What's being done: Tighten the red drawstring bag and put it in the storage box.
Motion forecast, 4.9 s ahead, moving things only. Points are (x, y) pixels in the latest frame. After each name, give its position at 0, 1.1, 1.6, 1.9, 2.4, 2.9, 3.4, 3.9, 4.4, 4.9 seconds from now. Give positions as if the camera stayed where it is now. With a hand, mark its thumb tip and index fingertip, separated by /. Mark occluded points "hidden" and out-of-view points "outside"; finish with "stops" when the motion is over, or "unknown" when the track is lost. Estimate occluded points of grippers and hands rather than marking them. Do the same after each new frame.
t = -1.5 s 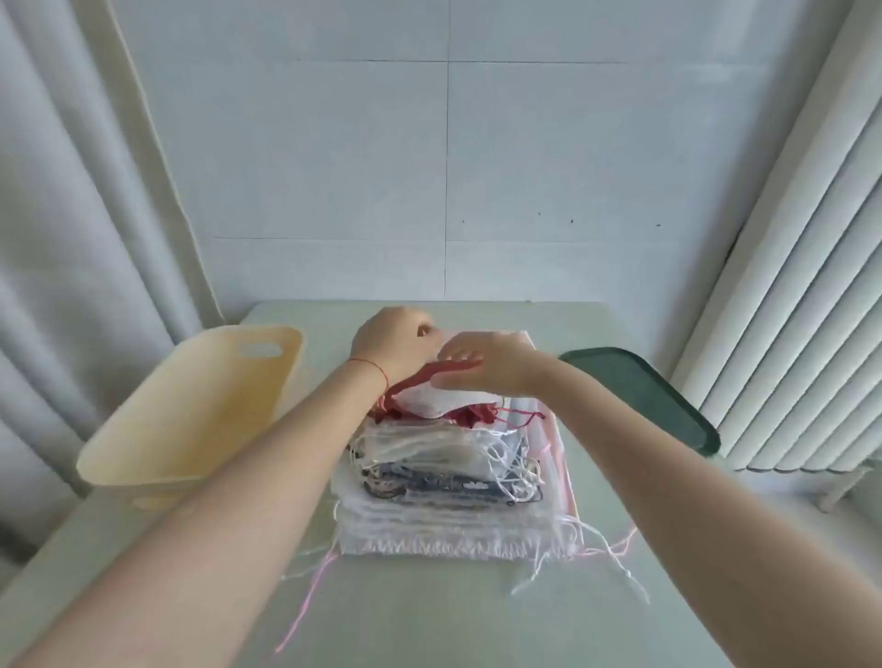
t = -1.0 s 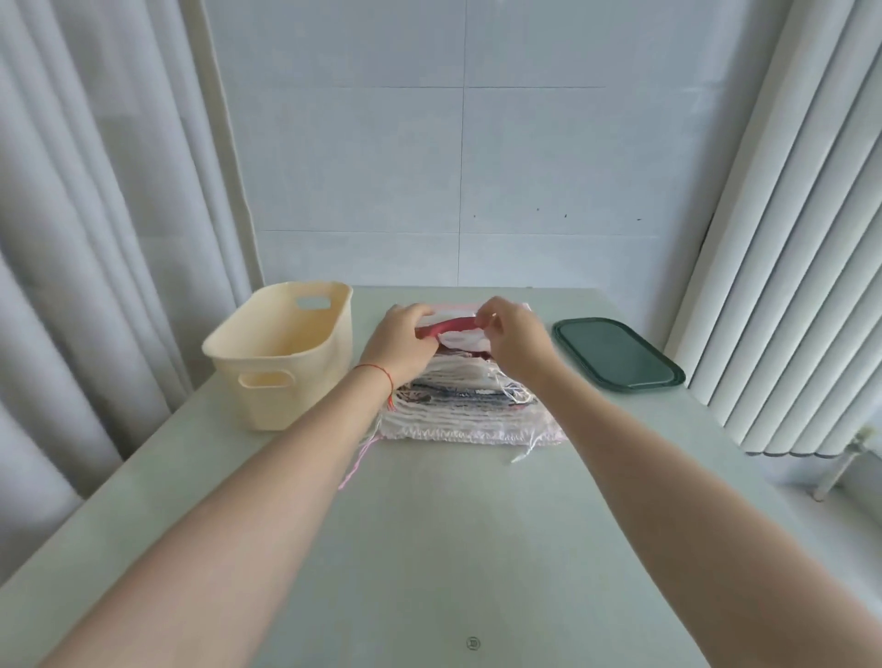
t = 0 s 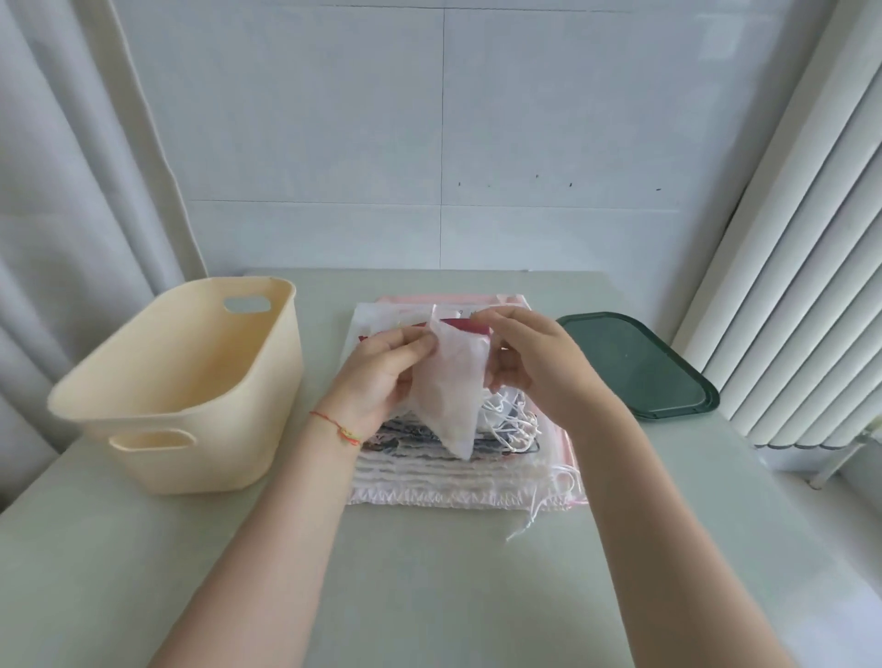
small translucent white drawstring pouch: (451, 386) (470, 442) (428, 413) (430, 422) (460, 390) (448, 395) (446, 387) (442, 399) (434, 400) (447, 398)
left hand: (436, 339)/(443, 341) (501, 369)/(507, 396) (455, 347)/(465, 357) (470, 355)/(478, 370) (462, 329)/(479, 330) (473, 341)/(473, 342) (456, 329)/(460, 334) (453, 330)/(461, 339) (449, 330)/(452, 342) (462, 333)/(460, 339)
right hand: (484, 320)/(467, 328) (550, 298)/(543, 285) (511, 333)/(490, 317) (480, 347)/(460, 338) (470, 321)/(477, 338) (478, 327)/(476, 337) (459, 330)/(462, 340) (456, 340)/(459, 355) (451, 346)/(457, 361) (462, 345)/(467, 354)

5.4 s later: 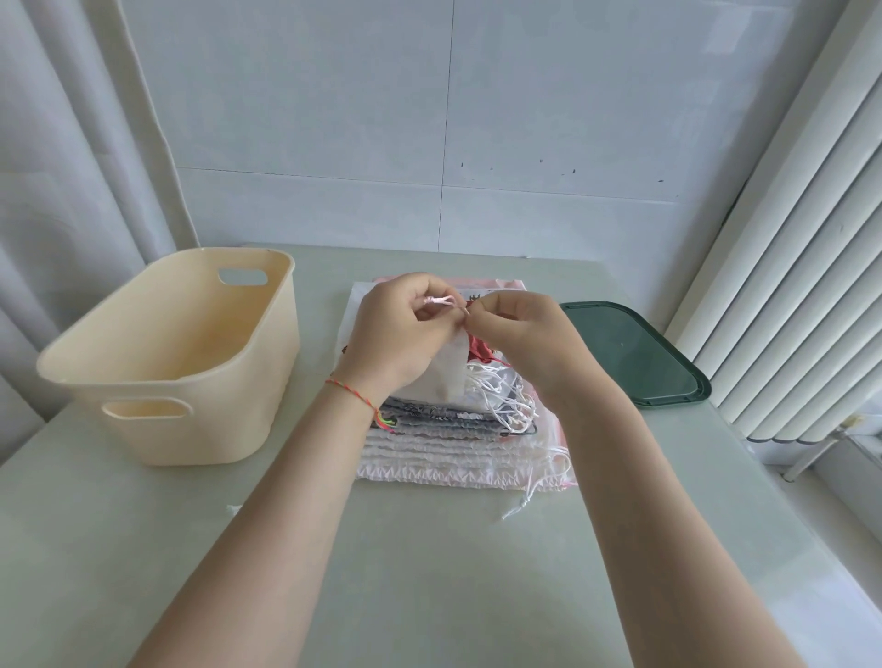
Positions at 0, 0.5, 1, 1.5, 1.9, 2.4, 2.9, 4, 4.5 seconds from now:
small translucent white drawstring pouch: (441, 372) (433, 390) (436, 383) (431, 373) (438, 374) (443, 368) (452, 375) stops
left hand: (456, 313)/(462, 309) (460, 348)/(456, 345) (475, 331)/(468, 328) (453, 311)/(456, 311) (453, 310)/(455, 313) (455, 305)/(459, 308) (461, 310)/(468, 310) (462, 308)/(475, 308) (470, 310)/(478, 315)
right hand: (473, 326)/(477, 338) (450, 331)/(442, 330) (486, 308)/(488, 317) (493, 309)/(491, 308) (463, 308)/(464, 309) (461, 308)/(472, 319) (462, 320)/(473, 331) (464, 310)/(473, 317) (475, 310)/(473, 309)

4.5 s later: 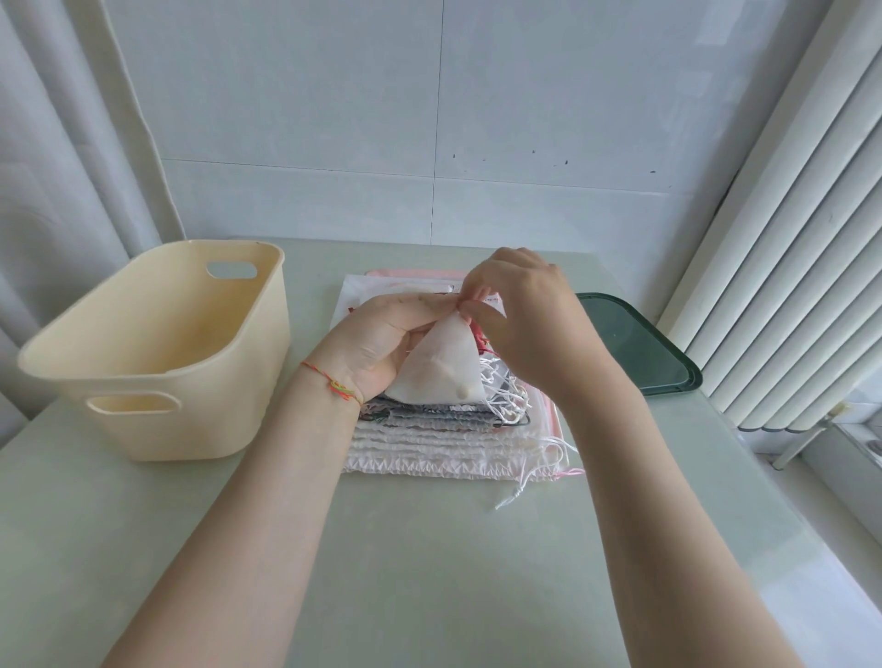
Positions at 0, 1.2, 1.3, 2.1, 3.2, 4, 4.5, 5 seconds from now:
small translucent white drawstring pouch: (441, 366) (325, 280) (301, 257) hidden hidden hidden hidden hidden
red satin drawstring bag: (478, 335) (478, 335) (478, 335) (478, 335) (439, 310) (437, 311) (440, 310) (437, 296)
cream plastic storage box: (164, 348) (164, 348) (164, 348) (227, 311) stops
left hand: (461, 301)/(469, 305) (300, 226)/(301, 221) (253, 279)/(240, 268) (211, 294)/(212, 264) (404, 324)/(407, 325) (388, 297)/(382, 307) (390, 312)/(361, 347) (377, 299)/(394, 278)
right hand: (466, 300)/(464, 299) (350, 266)/(377, 288) (330, 246)/(348, 263) (295, 245)/(295, 259) (480, 320)/(479, 324) (503, 324)/(497, 315) (499, 315)/(526, 334) (526, 307)/(518, 319)

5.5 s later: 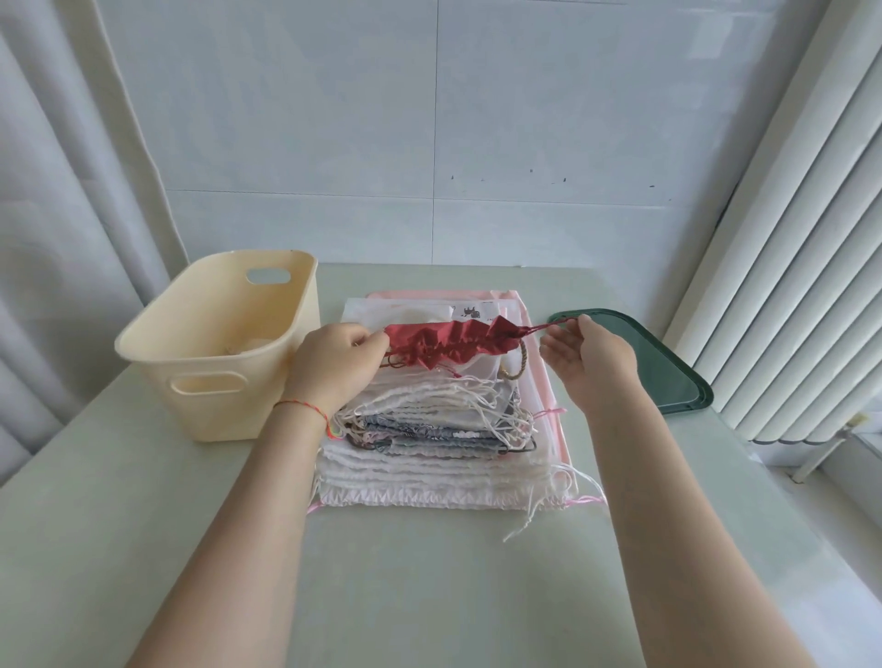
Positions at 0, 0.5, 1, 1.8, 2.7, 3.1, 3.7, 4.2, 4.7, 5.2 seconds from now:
red satin drawstring bag: (452, 342) (456, 346) (467, 355) (452, 333) (476, 349) (463, 384) (466, 363) (436, 365) (451, 364) (449, 373)
left hand: (373, 335)/(357, 364) (377, 316)/(352, 334) (369, 303)/(392, 313) (322, 272)/(359, 257) (352, 257)/(341, 311) (437, 274)/(445, 295) (434, 340)/(443, 348) (434, 332)/(437, 344) (457, 374)/(461, 391) (448, 349)/(462, 380)
right hand: (579, 320)/(564, 327) (566, 328)/(591, 341) (544, 339)/(552, 336) (512, 318)/(521, 342) (433, 388)/(437, 377) (434, 333)/(447, 360) (459, 339)/(494, 326) (456, 361)/(452, 364) (480, 304)/(479, 331) (482, 343)/(447, 330)

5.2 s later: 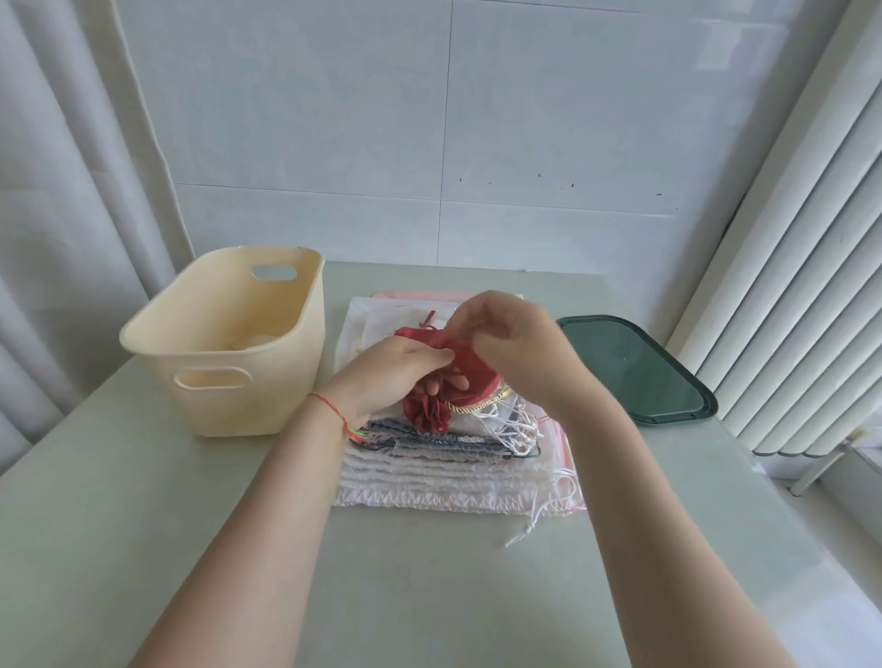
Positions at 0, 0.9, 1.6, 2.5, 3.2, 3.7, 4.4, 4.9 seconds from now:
red satin drawstring bag: (455, 375) (460, 356) (452, 348) (448, 370) (470, 361) (448, 360) (448, 355) (457, 352)
left hand: (454, 350)/(468, 382) (438, 342)/(447, 361) (446, 342)/(449, 343) (441, 347)/(447, 337) (440, 359)/(436, 359) (432, 348)/(427, 353) (386, 328)/(395, 289) (435, 335)/(419, 366)
right hand: (490, 345)/(455, 331) (549, 335)/(548, 302) (452, 348)/(457, 354) (455, 359)/(443, 356) (502, 304)/(496, 319) (468, 365)/(469, 363) (487, 361)/(469, 362) (496, 348)/(475, 347)

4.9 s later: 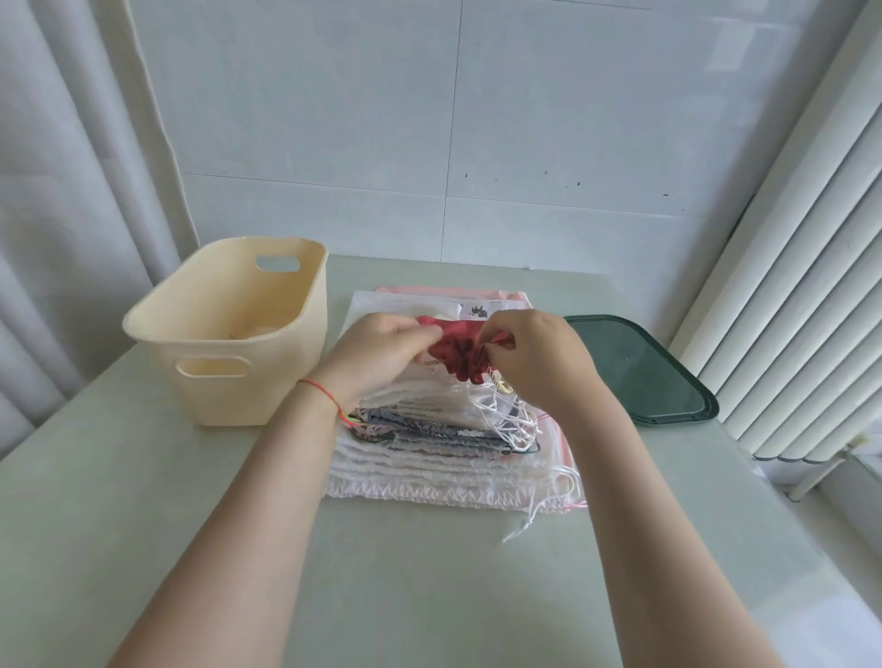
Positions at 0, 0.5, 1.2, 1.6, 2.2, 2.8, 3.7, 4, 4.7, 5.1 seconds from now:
red satin drawstring bag: (459, 347) (448, 346) (438, 368) (446, 357) (450, 370) (452, 369) (453, 348) (466, 356) stops
left hand: (438, 329)/(421, 360) (447, 335)/(451, 350) (434, 332)/(429, 349) (435, 337)/(447, 345) (451, 339)/(440, 339) (449, 362)/(455, 344) (440, 343)/(458, 341) (442, 330)/(443, 322) (460, 339)/(458, 326) (444, 326)/(440, 334)
right hand: (498, 343)/(477, 342) (473, 361)/(456, 357) (455, 355)/(440, 343) (471, 346)/(467, 346) (463, 349)/(458, 340) (476, 351)/(456, 345) (465, 348)/(458, 353) (469, 342)/(470, 350) (466, 337)/(467, 343) (473, 343)/(463, 339)

